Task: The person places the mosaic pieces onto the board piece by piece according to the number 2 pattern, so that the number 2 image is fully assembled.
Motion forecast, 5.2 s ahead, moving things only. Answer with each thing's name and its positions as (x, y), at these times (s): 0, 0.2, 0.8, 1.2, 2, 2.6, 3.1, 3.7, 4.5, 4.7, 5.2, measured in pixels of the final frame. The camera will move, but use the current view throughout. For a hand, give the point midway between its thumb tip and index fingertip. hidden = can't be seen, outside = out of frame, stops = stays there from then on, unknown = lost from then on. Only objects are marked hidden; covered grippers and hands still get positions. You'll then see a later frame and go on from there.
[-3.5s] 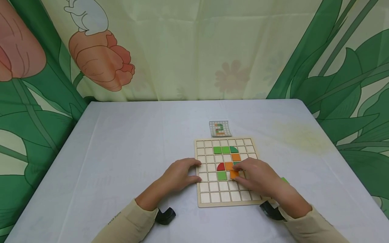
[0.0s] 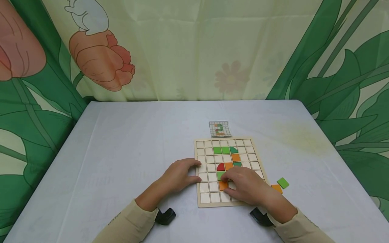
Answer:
right hand: (225, 187) (225, 187) (223, 188) (225, 185) (240, 178) (256, 177) (267, 180) (276, 183) (285, 185) stops

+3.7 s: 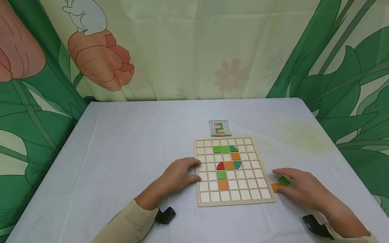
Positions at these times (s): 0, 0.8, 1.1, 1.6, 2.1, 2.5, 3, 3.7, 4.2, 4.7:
green square tile: (283, 181) (283, 182) (283, 182) (282, 180) (283, 180) (283, 179) (282, 178) (280, 177) (275, 176) (266, 176)
right hand: (276, 182) (285, 183) (285, 183) (285, 182) (286, 181) (285, 181) (285, 180) (283, 178) (278, 178) (268, 179)

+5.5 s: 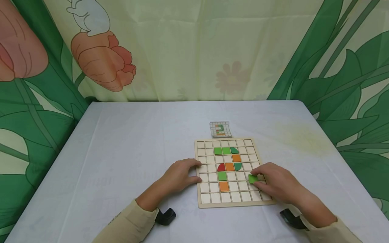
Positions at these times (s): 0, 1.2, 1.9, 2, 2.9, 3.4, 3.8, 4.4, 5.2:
green square tile: (253, 178) (240, 183) (236, 184) stops
right hand: (255, 180) (240, 184) (237, 184) (237, 185) (236, 186) (235, 186) (235, 186) (240, 182) (260, 182)

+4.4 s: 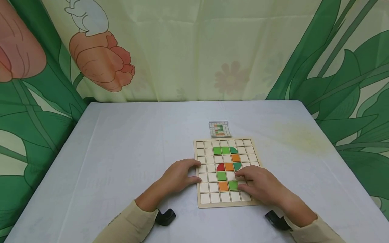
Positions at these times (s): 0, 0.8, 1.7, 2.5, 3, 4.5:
orange square tile: hidden hidden (276, 189) (276, 187) (275, 184) (258, 180)
right hand: (240, 182) (260, 181) (277, 188) (278, 185) (278, 186) (261, 181)

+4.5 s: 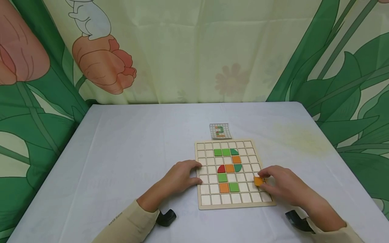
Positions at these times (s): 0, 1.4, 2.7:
orange square tile: (258, 182) (246, 186) (244, 187)
right hand: (261, 183) (249, 187) (246, 188)

